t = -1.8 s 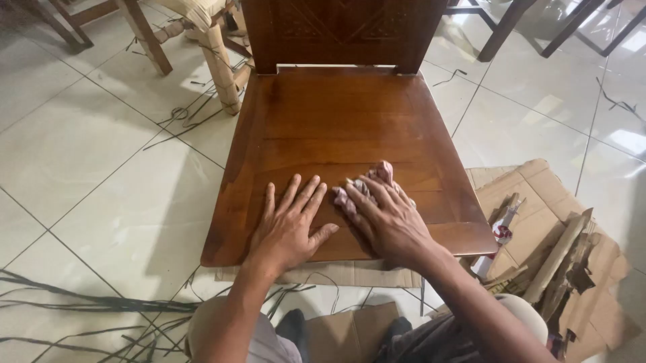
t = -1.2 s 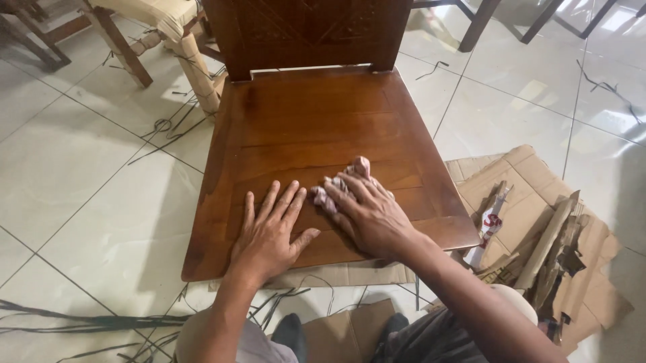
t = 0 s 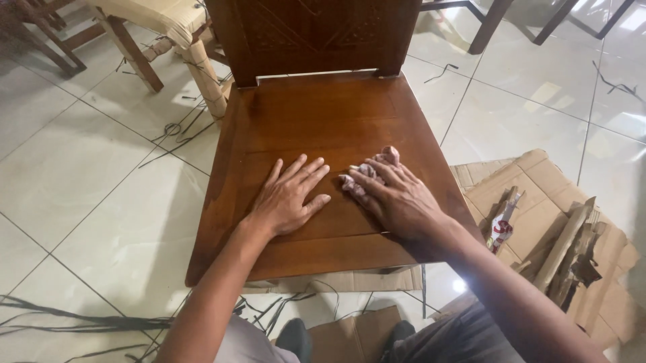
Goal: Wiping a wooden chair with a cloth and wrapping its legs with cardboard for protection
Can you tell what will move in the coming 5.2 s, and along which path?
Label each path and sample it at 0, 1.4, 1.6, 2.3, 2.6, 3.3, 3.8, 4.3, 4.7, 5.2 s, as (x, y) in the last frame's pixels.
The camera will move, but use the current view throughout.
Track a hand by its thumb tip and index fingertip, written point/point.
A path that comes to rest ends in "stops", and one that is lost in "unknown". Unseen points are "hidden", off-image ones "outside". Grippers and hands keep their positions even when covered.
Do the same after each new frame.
crumpled pink and white cloth: (370, 173) (376, 90) (374, 83) (300, 88) (316, 84) (256, 95) (236, 105) (305, 145) (341, 112) (272, 144)
left hand: (327, 200)/(327, 168) (335, 169)/(332, 141) (338, 169)/(334, 141) (316, 149)/(312, 149) (318, 147)/(312, 149) (318, 173)/(306, 178) (312, 180)/(301, 180) (269, 221)/(262, 189) (242, 226)/(212, 199) (230, 227)/(205, 202)
right hand: (353, 197)/(342, 175) (372, 98)/(367, 78) (353, 90)/(364, 83) (294, 101)/(295, 86) (299, 100)/(308, 92) (249, 116)/(249, 95) (236, 128)/(220, 112) (306, 170)/(293, 148) (323, 131)/(326, 107) (269, 161)/(260, 142)

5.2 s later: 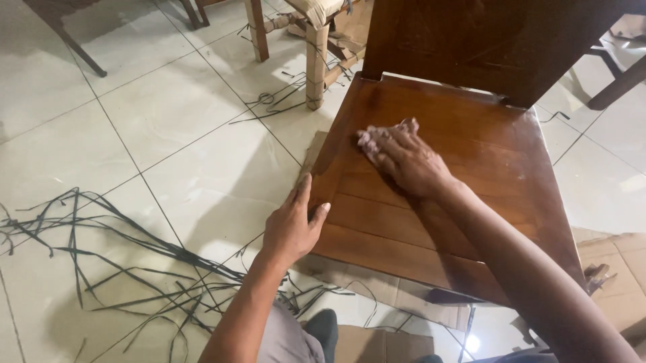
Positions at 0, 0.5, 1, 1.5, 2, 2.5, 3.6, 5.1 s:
crumpled pink and white cloth: (387, 139) (324, 158) (408, 168) (364, 233) (317, 192) (353, 195) (443, 213) (536, 208)
left hand: (328, 205)/(308, 175) (306, 186)/(302, 179) (318, 192)/(312, 177) (294, 195)/(305, 185) (251, 182)/(289, 174) (242, 184)/(263, 179) (377, 283)/(387, 226) (411, 246)/(418, 208)
right hand: (378, 155)/(374, 134) (312, 184)/(306, 160) (394, 191)/(395, 164) (354, 270)/(349, 242) (287, 215)/(299, 188) (335, 213)/(342, 185) (426, 234)/(432, 202) (508, 220)/(511, 196)

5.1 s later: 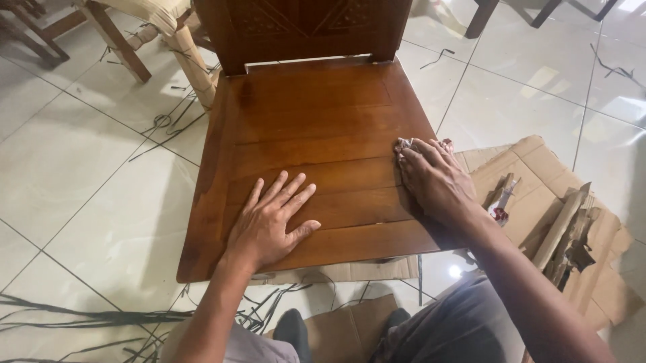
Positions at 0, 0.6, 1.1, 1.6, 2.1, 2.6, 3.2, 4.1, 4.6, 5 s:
crumpled pink and white cloth: (421, 152) (385, 174) (403, 161) (432, 155) (442, 180) (437, 188) (429, 176) (399, 197) (402, 174) (420, 173)
left hand: (318, 226)/(317, 187) (316, 221)/(315, 185) (313, 218)/(313, 183) (313, 218)/(313, 184) (314, 217)/(312, 184) (311, 215)/(312, 184) stops
right hand: (401, 171)/(399, 148) (375, 204)/(366, 176) (382, 186)/(380, 159) (417, 174)/(416, 148) (429, 206)/(426, 178) (423, 215)/(417, 185) (414, 200)/(410, 170) (384, 230)/(378, 196) (384, 199)/(384, 166) (403, 199)/(401, 167)

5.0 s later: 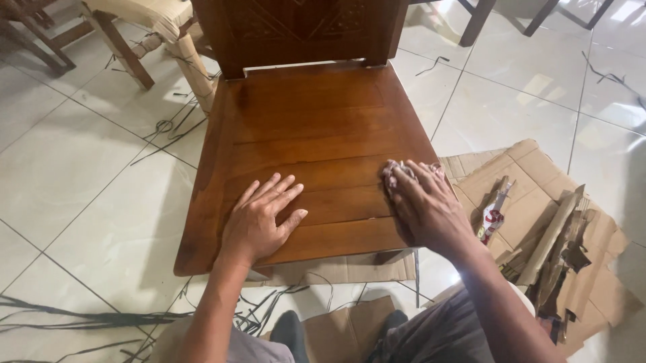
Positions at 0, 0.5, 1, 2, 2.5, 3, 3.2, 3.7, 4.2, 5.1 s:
crumpled pink and white cloth: (410, 174) (394, 191) (395, 169) (390, 146) (365, 110) (355, 104) (361, 96) (376, 25) (358, 13) (288, 45)
left hand: (303, 213)/(303, 186) (303, 211)/(302, 186) (299, 209)/(298, 186) (295, 199)/(295, 175) (328, 140)/(329, 126) (322, 126)/(314, 108) (324, 127)/(306, 102) (324, 133)/(305, 112) stops
right hand: (395, 199)/(392, 169) (386, 219)/(378, 191) (377, 194)/(375, 164) (378, 168)/(372, 140) (355, 132)/(348, 107) (352, 129)/(346, 105) (355, 119)/(351, 93) (355, 55)/(355, 27) (341, 35)/(336, 9) (300, 73)/(269, 56)

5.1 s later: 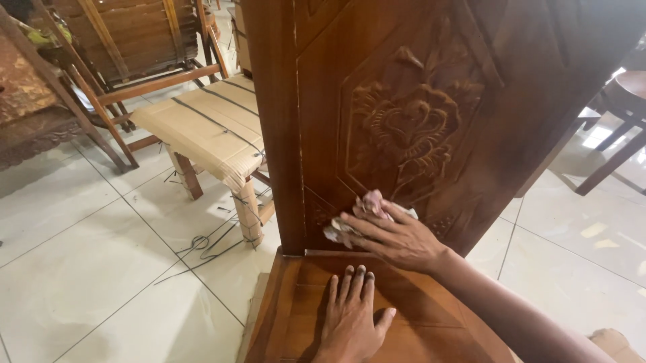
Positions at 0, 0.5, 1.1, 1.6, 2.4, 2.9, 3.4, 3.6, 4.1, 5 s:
crumpled pink and white cloth: (365, 218) (293, 189) (355, 170) (453, 160) (495, 27) outside outside (283, 74) (491, 154) (435, 262)
left hand: (392, 310)/(368, 277) (393, 311)/(371, 277) (373, 291)/(346, 249) (374, 291)/(346, 254) (374, 293)/(347, 264) (369, 294)/(344, 266) (373, 293)/(349, 264) (376, 291)/(349, 263) (375, 288)/(348, 261) (372, 284)/(352, 254)
right hand: (375, 245)/(345, 231) (315, 215)/(264, 216) (361, 191)/(335, 187) (441, 169)/(431, 165) (452, 56)/(473, 12) (398, 4)/outside outside (274, 113)/(236, 99) (455, 171)/(467, 152) (418, 277)/(423, 256)

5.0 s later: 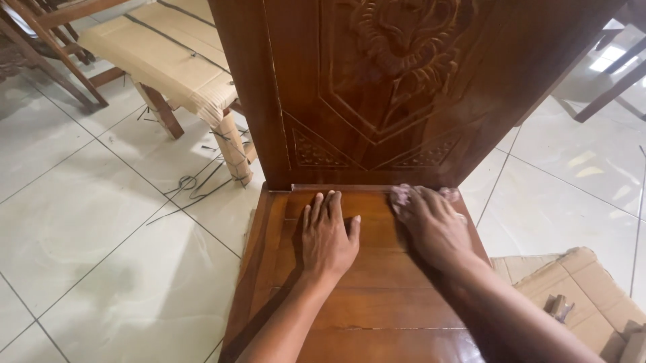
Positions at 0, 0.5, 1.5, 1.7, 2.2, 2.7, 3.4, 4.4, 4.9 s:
crumpled pink and white cloth: (422, 199) (356, 196) (319, 204) (289, 250) (320, 223) (305, 356) outside (467, 303) (473, 310)
left hand: (357, 221)/(337, 192) (326, 204)/(314, 189) (294, 331)/(278, 295) (284, 338)/(269, 304) outside/(251, 352) outside/(253, 350) outside outside/(408, 318) outside/(409, 316)
right hand: (405, 213)/(410, 193) (340, 217)/(345, 188) (304, 225)/(305, 203) (279, 279)/(275, 256) (308, 240)/(308, 211) outside/(280, 361) outside/(421, 362) (449, 324)/(447, 296) (453, 330)/(452, 301)

